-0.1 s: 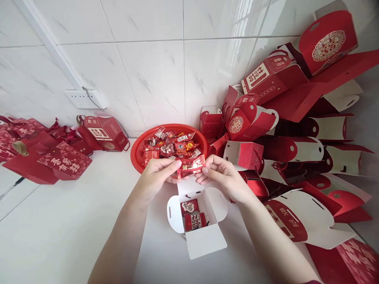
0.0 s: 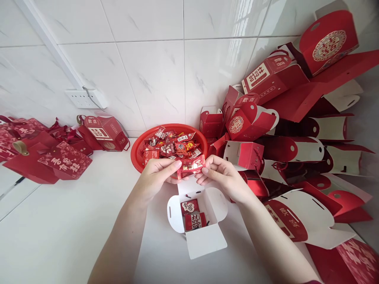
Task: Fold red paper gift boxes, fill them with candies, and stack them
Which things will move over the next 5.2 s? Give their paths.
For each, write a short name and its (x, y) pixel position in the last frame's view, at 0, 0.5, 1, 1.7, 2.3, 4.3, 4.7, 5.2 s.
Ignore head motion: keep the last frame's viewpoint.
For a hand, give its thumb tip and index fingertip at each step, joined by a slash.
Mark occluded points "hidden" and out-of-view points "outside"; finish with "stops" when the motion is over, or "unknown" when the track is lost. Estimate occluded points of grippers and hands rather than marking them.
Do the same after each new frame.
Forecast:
red and gold candy packet: (191, 166) (191, 166) (191, 166) (195, 180) (194, 206) (210, 207) stops
red double-happiness gift box: (195, 216) (195, 216) (195, 216) (195, 216) (197, 220) hidden (200, 208) (208, 202)
left hand: (183, 163)/(185, 173) (182, 162)/(182, 176) (183, 162)/(184, 171) (193, 173)/(194, 175) (188, 199)/(187, 200) unknown
right hand: (204, 168)/(206, 171) (203, 169)/(205, 172) (204, 168)/(205, 172) (198, 181)/(195, 169) (198, 203)/(199, 209) (239, 187)/(232, 195) (232, 244)/(224, 241) (222, 227)/(232, 189)

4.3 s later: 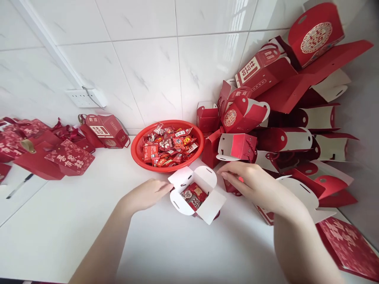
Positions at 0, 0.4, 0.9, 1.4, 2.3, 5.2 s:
red double-happiness gift box: hidden (195, 195) (202, 189) (198, 191) (196, 187) (113, 183)
right hand: (227, 173)/(222, 180) (224, 224)/(216, 222) (215, 210)/(225, 177) (210, 207)/(204, 181) (206, 192)/(208, 172) (184, 238)/(171, 239)

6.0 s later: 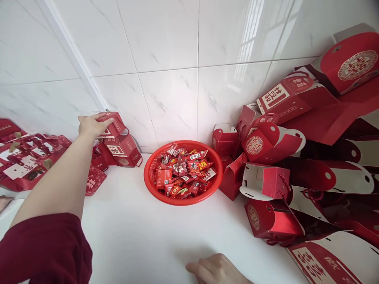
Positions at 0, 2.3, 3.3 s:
right hand: (199, 274)/(190, 270) (199, 266)/(190, 265) (202, 269)/(190, 266)

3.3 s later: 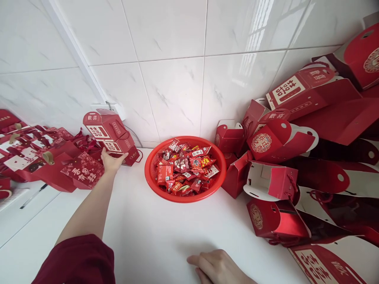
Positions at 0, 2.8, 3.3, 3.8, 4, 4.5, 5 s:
red gift box with round emblem and cord: (272, 181) (272, 181) (272, 181) (272, 181) (272, 181) (272, 181) (317, 183)

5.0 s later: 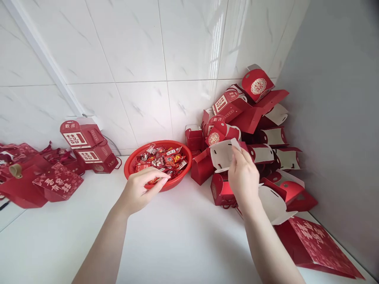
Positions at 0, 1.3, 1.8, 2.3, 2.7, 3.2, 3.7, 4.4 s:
red gift box with round emblem and cord: (228, 155) hidden (144, 214) (142, 226) (153, 236) (158, 221) (164, 212) (163, 219)
plain red gift box with handle slot: (203, 166) (195, 192) (190, 190) stops
right hand: (235, 158)/(231, 147) (191, 208)/(189, 214) unknown

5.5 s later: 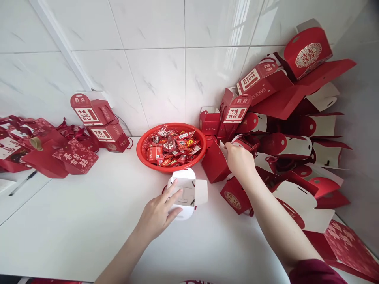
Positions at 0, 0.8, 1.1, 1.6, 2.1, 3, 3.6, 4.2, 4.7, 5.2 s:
square red snack packet: (155, 153) (155, 153) (155, 153) (155, 153) (154, 150) (170, 148) (150, 139) (160, 137) (160, 137) hidden
left hand: (179, 208)/(182, 193) (181, 182)/(186, 180) (179, 180)/(182, 183) (148, 151)/(149, 148) (160, 154)/(154, 156) (175, 150)/(174, 149) (156, 145)/(153, 135) (163, 157)/(158, 164) (158, 159)/(157, 148) (160, 141)/(161, 142)
right hand: (229, 152)/(227, 152) (194, 179)/(193, 182) (189, 179)/(190, 182) (190, 155)/(188, 157) (183, 153)/(183, 159) (178, 149)/(180, 153) (180, 150)/(178, 149) (181, 153)/(180, 157) (180, 155)/(179, 159) (176, 150)/(175, 152)

